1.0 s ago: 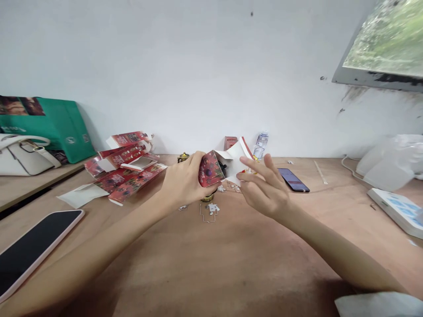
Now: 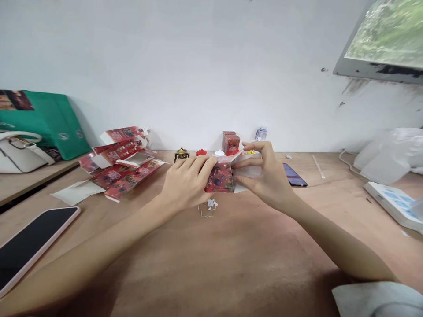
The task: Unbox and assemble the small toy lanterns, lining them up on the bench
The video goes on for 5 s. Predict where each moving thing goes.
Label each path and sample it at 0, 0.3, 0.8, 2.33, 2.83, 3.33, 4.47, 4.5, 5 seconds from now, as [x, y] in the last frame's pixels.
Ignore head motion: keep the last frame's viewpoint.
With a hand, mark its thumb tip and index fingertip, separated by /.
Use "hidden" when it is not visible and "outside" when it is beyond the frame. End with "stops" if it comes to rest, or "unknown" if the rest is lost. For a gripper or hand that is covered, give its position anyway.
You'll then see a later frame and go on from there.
red printed cardboard lantern box: [219, 175] [220, 175] [209, 164] [181, 147] [211, 185] [235, 168] [230, 195] [230, 195] [235, 197]
black toy lantern: hidden hidden [236, 156] [231, 190] [236, 185] [236, 185] hidden hidden hidden
thin wire lantern handle: hidden hidden [255, 155] [234, 173] hidden hidden hidden hidden hidden
left hand: [215, 182]/[216, 161] [214, 180]/[216, 161] [210, 172]/[206, 149] [177, 121]/[184, 129] [211, 155]/[221, 162] [221, 180]/[226, 157] [213, 205]/[215, 192] [214, 205]/[215, 192] [225, 210]/[213, 195]
right hand: [234, 175]/[242, 153] [235, 173]/[241, 150] [257, 153]/[274, 131] [235, 175]/[238, 169] [225, 197]/[214, 171] [239, 178]/[239, 155] [241, 207]/[235, 184] [241, 207]/[235, 184] [240, 220]/[235, 185]

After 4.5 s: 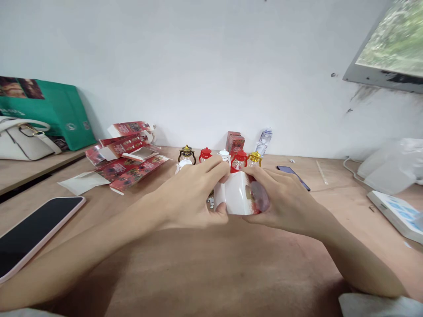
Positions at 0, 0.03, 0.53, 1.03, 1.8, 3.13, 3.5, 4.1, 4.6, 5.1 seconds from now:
red printed cardboard lantern box: [237, 194] [237, 194] [242, 196] [243, 191] [230, 197] [219, 196] [219, 198] [217, 190] [225, 179] [228, 172]
left hand: [220, 202]/[221, 190] [220, 203]/[222, 190] [231, 208]/[220, 193] [230, 208]/[224, 190] [236, 202]/[242, 179] [218, 165]/[229, 175] [218, 164]/[230, 177] [217, 158]/[227, 175] [231, 199]/[220, 167] [233, 202]/[213, 162]
right hand: [246, 206]/[241, 183] [246, 207]/[241, 183] [245, 219]/[241, 184] [249, 216]/[240, 167] [259, 205]/[254, 159] [261, 201]/[248, 171] [259, 220]/[255, 176] [250, 194]/[270, 170] [251, 182]/[252, 176] [251, 186]/[252, 179]

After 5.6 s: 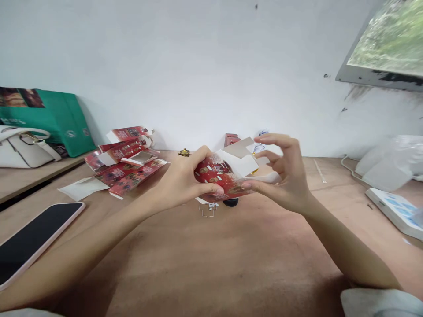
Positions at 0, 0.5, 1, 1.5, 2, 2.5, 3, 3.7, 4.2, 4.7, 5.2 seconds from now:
red printed cardboard lantern box: [225, 175] [236, 161] [154, 129] [166, 148] [171, 154] stops
black toy lantern: [231, 200] [231, 200] [231, 200] [231, 200] [234, 191] [244, 195] [243, 196] [235, 206] [234, 210] stops
thin wire lantern handle: hidden hidden hidden hidden hidden hidden hidden [237, 175] [238, 186] [237, 185] [234, 187]
left hand: [225, 189]/[209, 170] [208, 172]/[206, 165] [150, 133]/[134, 119] [159, 141]/[155, 136] [209, 138]/[210, 138] [238, 201]/[235, 190] [237, 179]/[237, 176] [242, 175]/[222, 180] [243, 180]/[231, 186] [239, 176]/[227, 180] [239, 181]/[227, 184]
right hand: [243, 186]/[257, 143] [258, 161]/[261, 161] [253, 159]/[255, 143] [233, 190]/[240, 156] [229, 204]/[234, 185] [235, 201]/[235, 188] [238, 205]/[234, 198] [226, 225]/[226, 211] [228, 231]/[226, 217] [227, 226]/[226, 213] [226, 228]/[224, 215]

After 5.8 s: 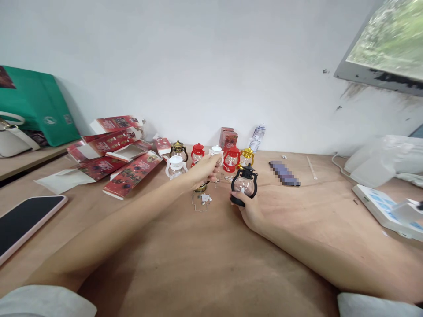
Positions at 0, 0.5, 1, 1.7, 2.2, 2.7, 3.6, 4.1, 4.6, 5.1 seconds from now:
black toy lantern: [244, 185] [248, 181] [252, 178] [241, 184] stops
left hand: [224, 156]/[216, 164] [232, 187]/[235, 189] [238, 216]/[237, 211] [230, 196]/[225, 200] [227, 192]/[223, 199] [224, 193]/[221, 199] [226, 211]/[223, 213] [228, 201]/[226, 205] [227, 198]/[223, 206] [227, 198]/[222, 205]

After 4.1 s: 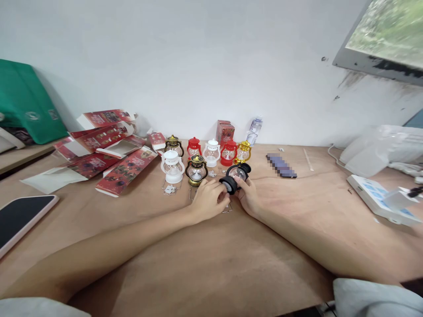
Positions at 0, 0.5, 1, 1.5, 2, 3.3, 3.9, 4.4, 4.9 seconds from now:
left hand: [225, 195]/[223, 199] [224, 192]/[220, 200] [224, 192]/[219, 200] [224, 195]/[220, 200] [221, 192]/[216, 200] [220, 186]/[222, 187] [218, 187]/[219, 190] [220, 188]/[218, 191] [222, 188]/[217, 191]

